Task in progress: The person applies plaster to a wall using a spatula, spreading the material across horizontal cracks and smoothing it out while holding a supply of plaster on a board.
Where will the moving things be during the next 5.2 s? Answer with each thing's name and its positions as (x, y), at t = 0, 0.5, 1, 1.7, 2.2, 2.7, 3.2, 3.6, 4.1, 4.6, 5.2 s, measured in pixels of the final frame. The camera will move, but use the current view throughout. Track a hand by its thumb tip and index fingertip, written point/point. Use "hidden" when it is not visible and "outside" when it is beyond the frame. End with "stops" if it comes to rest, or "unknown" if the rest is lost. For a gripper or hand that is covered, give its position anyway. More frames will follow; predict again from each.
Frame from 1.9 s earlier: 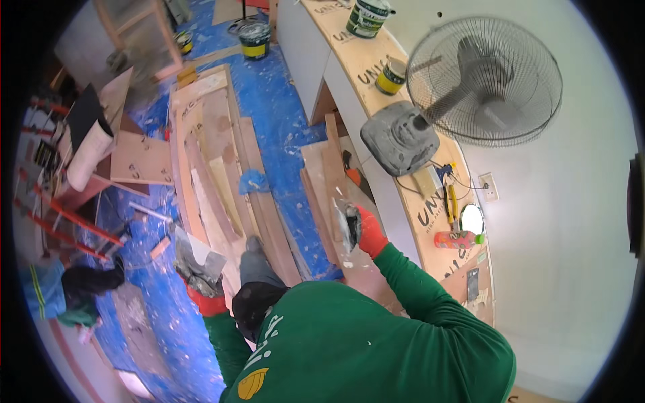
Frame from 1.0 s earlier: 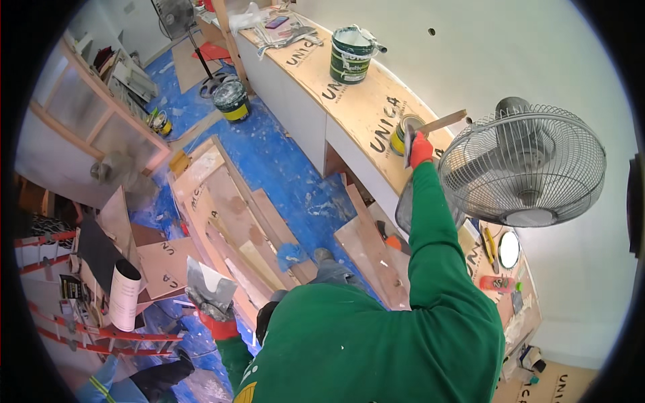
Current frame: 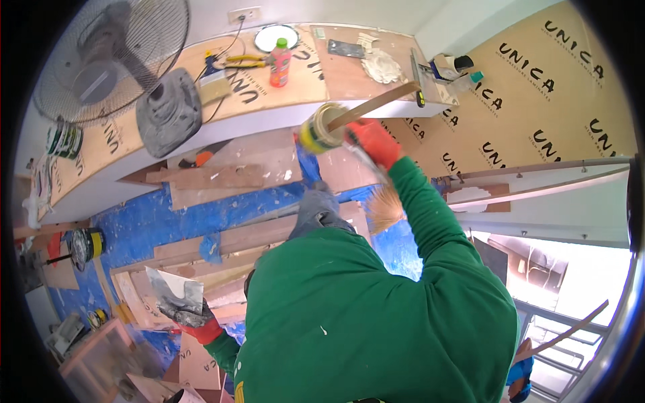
wide metal putty scraper: (176, 292) (297, 129) (316, 98) (314, 76) (318, 75) (325, 66) (344, 53) (342, 52) (337, 33) (311, 31) (327, 29)
wide metal putty scraper: (365, 159) (372, 81) (370, 59) (388, 56) (392, 54) (429, 33) (433, 41) (437, 41) (389, 53) (386, 84) (405, 51)
small yellow can of putty: (322, 129) (339, 65) (347, 47) stops
wooden stirring stick: (373, 104) (359, 34) (357, 22) (370, 29) (373, 25) (403, 10) (407, 13) (413, 13) (366, 24) stops
left hand: (195, 296)/(163, 300) (312, 141)/(273, 128) (317, 104)/(293, 94) (304, 75)/(299, 74) (301, 75)/(305, 69) (321, 75)/(308, 59) (341, 55)/(329, 44) (338, 51)/(328, 44) (338, 40)/(321, 34) (304, 32)/(294, 31) (314, 28)/(310, 25)
right hand: (350, 136)/(351, 136) (352, 58)/(347, 60) (352, 33)/(349, 34) (365, 45)/(355, 37) (366, 34)/(363, 35) (410, 8)/(403, 7) (407, 12)/(399, 9) (412, 13)/(403, 10) (370, 26)/(364, 29) (389, 65)/(383, 73) (418, 47)/(408, 45)

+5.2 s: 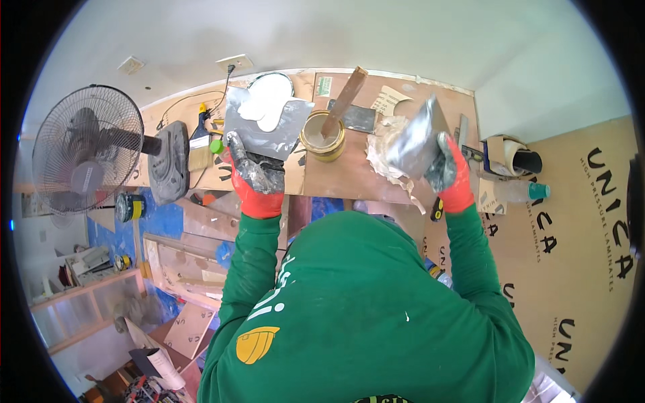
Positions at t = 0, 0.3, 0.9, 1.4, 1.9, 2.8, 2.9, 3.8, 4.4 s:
wide metal putty scraper: (266, 126) (263, 112) (294, 127) (270, 168) (279, 170) (284, 165) (283, 165) (289, 165) (287, 169)
wide metal putty scraper: (421, 143) (357, 119) (336, 102) (455, 48) hidden hidden hidden hidden hidden
left hand: (230, 141)/(244, 121) (271, 147)/(232, 122) (265, 166)/(257, 136) (248, 184)/(248, 164) (259, 163)/(256, 155) (270, 152)/(266, 148) (270, 153)/(266, 149) (275, 162)/(274, 161) (277, 164)/(275, 159)
right hand: (445, 140)/(432, 131) (378, 129)/(373, 103) (341, 121)/(346, 104) (485, 65)/(465, 48) unknown

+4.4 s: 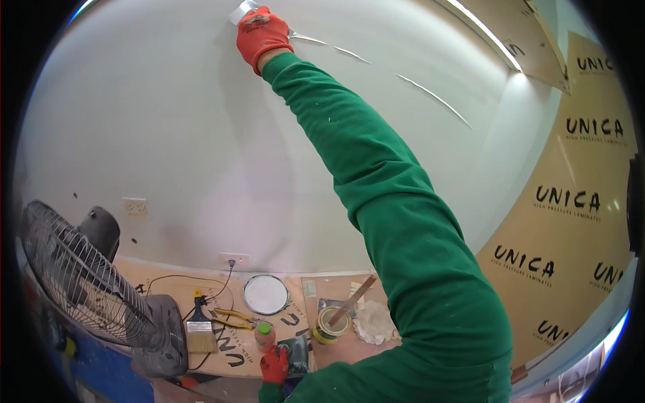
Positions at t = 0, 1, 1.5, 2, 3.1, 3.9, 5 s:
wide metal putty scraper: (293, 356) (285, 355) (285, 355) (287, 354) (293, 353) (300, 351) (282, 268)
wide metal putty scraper: (247, 14) (474, 137) (489, 134) (492, 134) (453, 90) (260, 15) (371, 174)
left hand: (285, 352)/(278, 349) (273, 348)/(268, 351) (273, 347)/(265, 348) (276, 348)/(267, 349) (282, 349)/(275, 348) (290, 349)/(283, 347) (279, 284)/(261, 254)
right hand: (252, 34)/(260, 23) (476, 149)/(480, 136) (486, 143)/(490, 139) (487, 139)/(487, 141) (449, 97)/(451, 100) (256, 42)/(265, 31) (381, 204)/(382, 165)

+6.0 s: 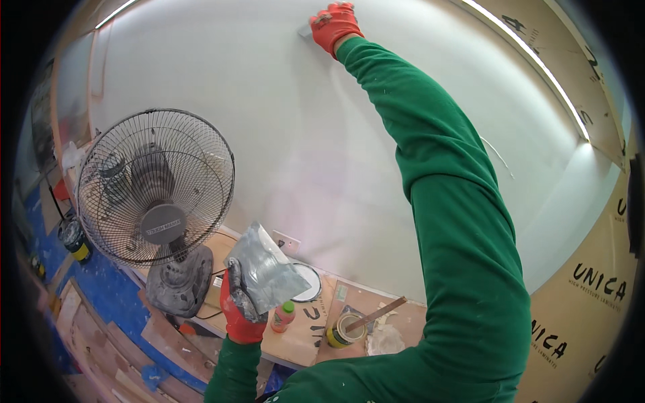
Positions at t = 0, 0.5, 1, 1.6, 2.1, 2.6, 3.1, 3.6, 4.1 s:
wide metal putty scraper: (264, 270) (228, 222) (392, 242) (372, 238) (348, 244) (316, 249) (342, 179) (355, 201) (307, 218)
wide metal putty scraper: (307, 31) (380, 151) (508, 200) (541, 152) (521, 128) (492, 146) (406, 197) (544, 169) (467, 87)
left hand: (264, 284)/(235, 258) (240, 258)/(206, 237) (366, 257)/(387, 241) (350, 254)/(367, 234) (334, 256)/(341, 239) (298, 260)/(303, 242) (330, 193)/(332, 171) (336, 187)/(343, 178) (283, 213)/(286, 195)
right hand: (319, 25)/(319, 23) (382, 166)/(374, 156) (515, 215)/(514, 204) (538, 151)/(541, 156) (518, 126)/(519, 130) (431, 62)/(436, 66) (422, 219)/(410, 202) (542, 174)/(539, 178) (454, 103)/(458, 96)

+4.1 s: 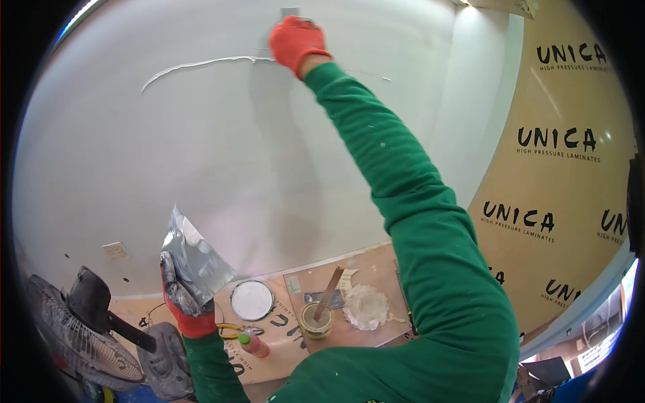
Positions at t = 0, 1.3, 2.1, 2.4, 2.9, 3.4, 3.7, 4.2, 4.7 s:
wide metal putty scraper: (195, 260) (151, 275) (201, 259) (199, 271) (174, 305) (174, 310) (197, 297) (235, 275) (248, 258)
wide metal putty scraper: (288, 18) (164, 264) (413, 81) (312, 49) (141, 80) (189, 129) (406, 98) (421, 117) (318, 75)
left hand: (171, 272)/(166, 253) (158, 278)/(154, 258) (212, 273)/(178, 250) (185, 283)/(175, 263) (171, 318)/(153, 307) (168, 323)/(153, 309) (205, 311)/(170, 294) (220, 286)/(208, 267) (244, 273)/(218, 250)
right hand: (280, 44)/(284, 34) (194, 255)/(160, 263) (410, 89)/(413, 89) (307, 75)/(308, 73) (157, 115)/(158, 107) (224, 134)/(211, 128) (416, 112)/(414, 95) (417, 129)/(419, 119) (335, 97)/(338, 94)

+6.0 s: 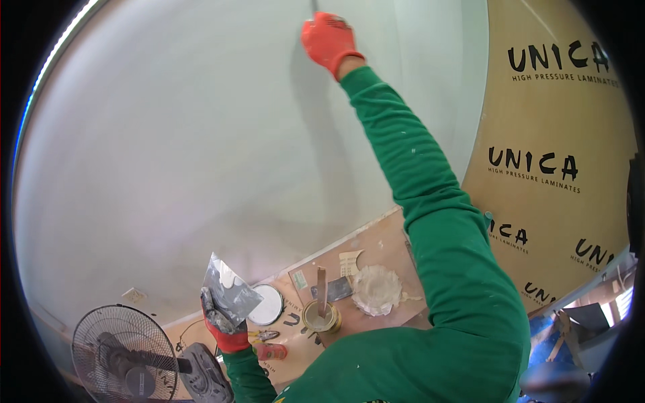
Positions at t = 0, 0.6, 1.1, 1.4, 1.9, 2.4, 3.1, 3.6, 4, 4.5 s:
wide metal putty scraper: (230, 290) (219, 316) (222, 306) (220, 308) (192, 307) (192, 273) (185, 343) (190, 388) (193, 392) (206, 384)
wide metal putty scraper: (313, 10) (178, 108) (371, 21) (219, 34) (131, 258) (382, 56) (150, 118) (104, 216) (114, 312) (244, 374)
left hand: (206, 299)/(209, 284) (201, 330)/(199, 315) (201, 320)/(200, 303) (197, 322)/(197, 306) (185, 315)/(181, 298) (188, 291)/(170, 272) (198, 353)/(168, 345) (202, 394)/(178, 397) outside/(179, 392) outside/(184, 384)
right hand: (314, 36)/(315, 34) (212, 117)/(214, 113) (366, 31)/(370, 31) (233, 58)/(235, 53) (169, 259)/(141, 257) (383, 75)/(383, 65) (162, 148)/(166, 129) (118, 234)/(114, 220) (131, 321)/(115, 308) (277, 363)/(245, 362)

